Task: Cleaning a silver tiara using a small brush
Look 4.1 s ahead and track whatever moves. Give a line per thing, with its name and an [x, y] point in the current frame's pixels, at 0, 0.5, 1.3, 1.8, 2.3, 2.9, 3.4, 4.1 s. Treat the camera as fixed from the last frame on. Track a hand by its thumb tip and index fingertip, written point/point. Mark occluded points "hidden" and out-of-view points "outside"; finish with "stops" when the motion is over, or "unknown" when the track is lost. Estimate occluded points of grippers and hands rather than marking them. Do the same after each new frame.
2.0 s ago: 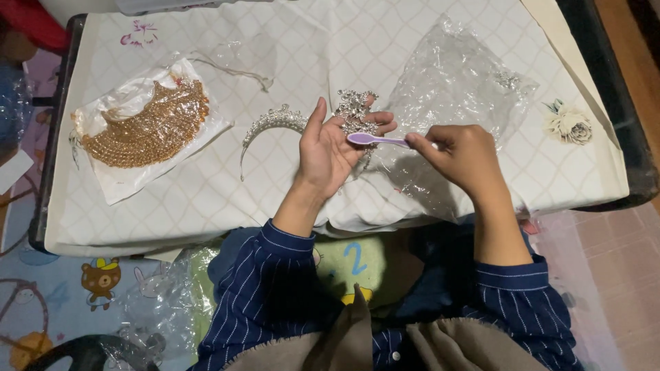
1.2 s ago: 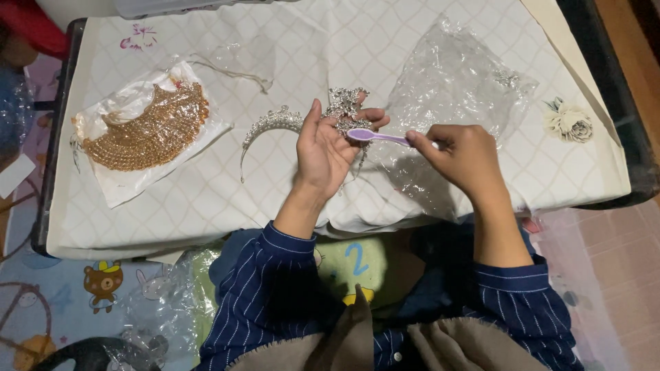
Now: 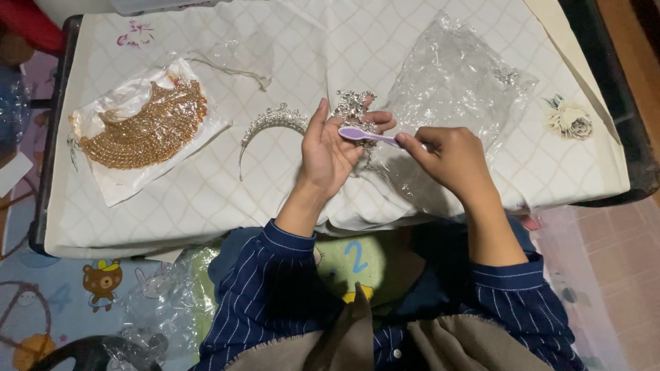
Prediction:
silver rhinestone jewelry piece: [356, 117] [353, 117] [351, 117] [350, 118] [349, 116] [355, 121] [360, 131] [363, 134]
small purple and white brush: [386, 139] [391, 142] [389, 145] [386, 143] [407, 126] [414, 122] stops
left hand: [315, 94]/[349, 114] [312, 92]/[347, 108] [310, 89]/[338, 111] [309, 91]/[345, 110] [335, 98]/[354, 105] [355, 119]/[356, 109] [347, 120]/[352, 126] [339, 114]/[368, 116]
right hand: [405, 137]/[421, 155] [413, 140]/[428, 157] [406, 142]/[423, 159] [404, 140]/[420, 155] [424, 124]/[433, 150] [434, 119]/[441, 150] [431, 121]/[439, 150] [431, 124]/[442, 145]

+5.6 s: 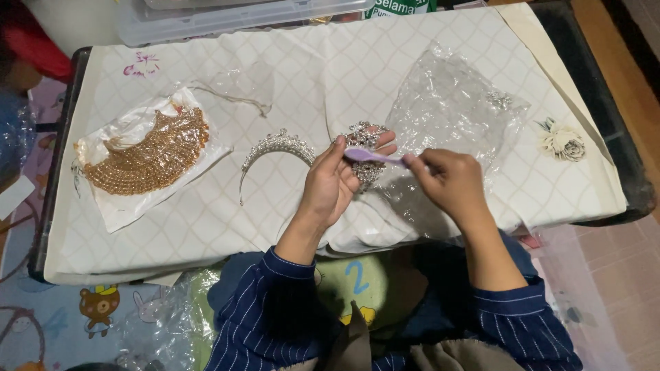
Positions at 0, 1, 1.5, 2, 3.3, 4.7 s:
small purple and white brush: [390, 160] [403, 150] [399, 148] [387, 163] [401, 152] [424, 129]
left hand: [341, 131]/[368, 134] [319, 130]/[364, 139] [318, 123]/[342, 139] [321, 116]/[353, 135] [316, 124]/[372, 127] [351, 137]/[367, 130]
right hand: [409, 157]/[419, 172] [422, 149]/[433, 168] [414, 145]/[427, 168] [404, 157]/[422, 174] [421, 147]/[433, 169] [446, 132]/[453, 163]

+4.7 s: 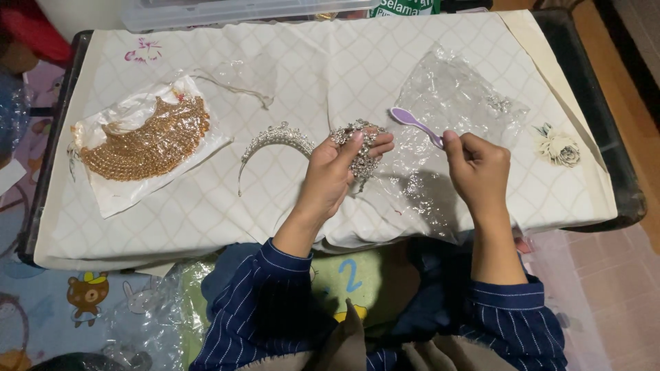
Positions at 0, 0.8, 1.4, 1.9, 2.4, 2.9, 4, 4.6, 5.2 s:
silver rhinestone jewelry piece: [361, 150] [362, 149] [374, 143] [369, 145] [370, 137] [374, 141] [362, 147] [363, 153] [366, 151]
small purple and white brush: [426, 130] [421, 134] [390, 157] [411, 138] [394, 156] [400, 155] [407, 146] [402, 142] [411, 129]
left hand: [356, 133]/[371, 128] [362, 139]/[365, 130] [384, 157]/[381, 144] [370, 159]/[375, 124] [367, 157]/[371, 122] [358, 146]/[370, 126] [353, 134]/[353, 127] [365, 142]/[367, 115] [369, 147]/[369, 119]
right hand: [448, 133]/[453, 164] [443, 135]/[447, 164] [407, 155]/[422, 169] [433, 140]/[445, 161] [411, 151]/[423, 170] [415, 151]/[433, 169] [425, 145]/[438, 172] [421, 142]/[432, 164] [432, 133]/[439, 159]

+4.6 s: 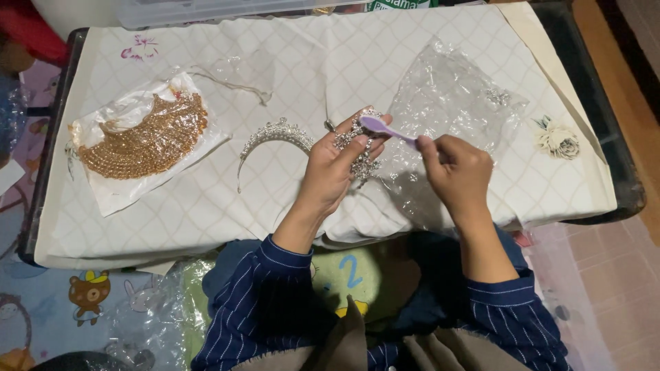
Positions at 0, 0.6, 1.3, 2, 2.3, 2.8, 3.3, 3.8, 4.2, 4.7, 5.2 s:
silver rhinestone jewelry piece: [362, 147] [365, 146] [360, 147] [355, 155] [356, 157] [356, 161] [361, 161] [358, 155] [356, 154] [361, 149] [370, 155]
small purple and white brush: [401, 136] [411, 123] [416, 128] [423, 127] [424, 127] [423, 127] [419, 128] [414, 130] [408, 136] [392, 143] [409, 127]
left hand: [364, 137]/[366, 109] [368, 141]/[368, 113] [361, 136]/[367, 114] [368, 137]/[365, 130] [367, 136]/[363, 131] [371, 141]/[368, 135] [374, 146]/[368, 134] [356, 127]/[354, 125] [353, 125]/[348, 121] [356, 144]/[355, 101] [366, 141]/[363, 108]
right hand: [421, 135]/[432, 158] [432, 126]/[440, 153] [440, 130]/[448, 160] [445, 127]/[453, 163] [446, 127]/[452, 164] [445, 128]/[453, 164] [441, 129]/[449, 165] [435, 132]/[442, 164] [429, 135]/[436, 160] [411, 144]/[423, 166] [431, 132]/[437, 158]

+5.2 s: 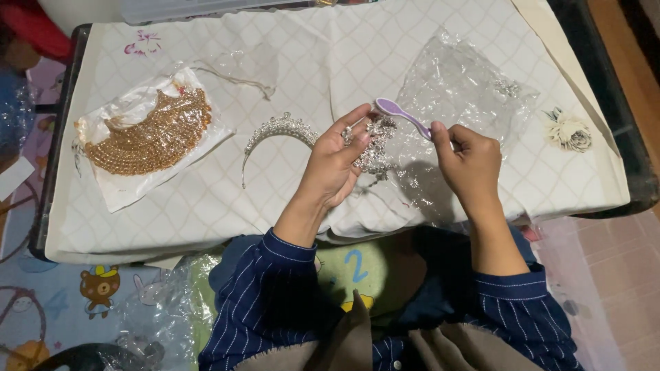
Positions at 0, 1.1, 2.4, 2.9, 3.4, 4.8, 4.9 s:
silver rhinestone jewelry piece: [373, 149] [384, 163] [390, 181] [383, 164] [377, 158] [366, 162] [366, 165]
small purple and white brush: [414, 121] [395, 169] [398, 134] [410, 141] [418, 130] stops
left hand: [369, 135]/[367, 102] [354, 125]/[368, 98] [392, 161]/[382, 151] [383, 158]/[393, 123] [377, 162]/[391, 121] [361, 129]/[372, 109] [364, 131]/[375, 112]
right hand: [436, 126]/[442, 152] [412, 156]/[432, 171] [416, 140]/[411, 129] [431, 142]/[443, 153] [437, 134]/[448, 152] [437, 130]/[446, 151] [438, 129]/[446, 151]

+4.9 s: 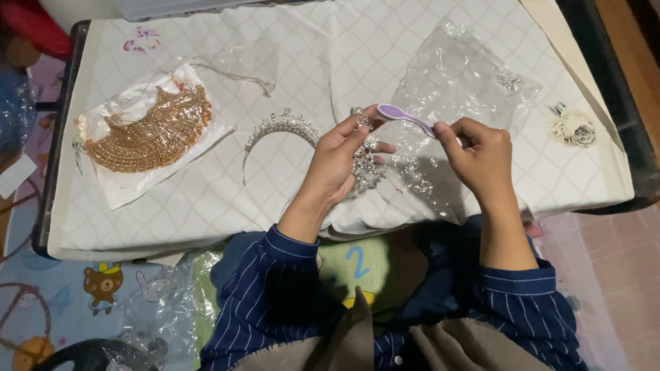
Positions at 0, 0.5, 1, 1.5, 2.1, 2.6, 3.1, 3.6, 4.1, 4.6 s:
silver rhinestone jewelry piece: [366, 161] [373, 163] [377, 171] [379, 177] [378, 181] [369, 158] [369, 170] [376, 178] [370, 181] [373, 185]
small purple and white brush: [418, 122] [419, 122] [413, 142] [414, 141] [433, 114] [425, 120] [422, 123] [416, 136] [424, 124] [418, 141]
left hand: [364, 127]/[375, 107] [376, 142]/[391, 120] [384, 152]/[401, 119] [385, 167]/[399, 112] [386, 169]/[406, 120] [358, 119]/[375, 112] [371, 129]/[388, 120] [386, 154]/[406, 120] [388, 156]/[403, 110] [390, 163]/[408, 114]
right hand: [439, 124]/[447, 146] [439, 126]/[449, 143] [431, 138]/[447, 153] [431, 138]/[446, 153] [452, 116]/[460, 138] [445, 120]/[451, 141] [443, 125]/[450, 143] [433, 134]/[446, 151] [443, 123]/[454, 141] [434, 136]/[446, 153]

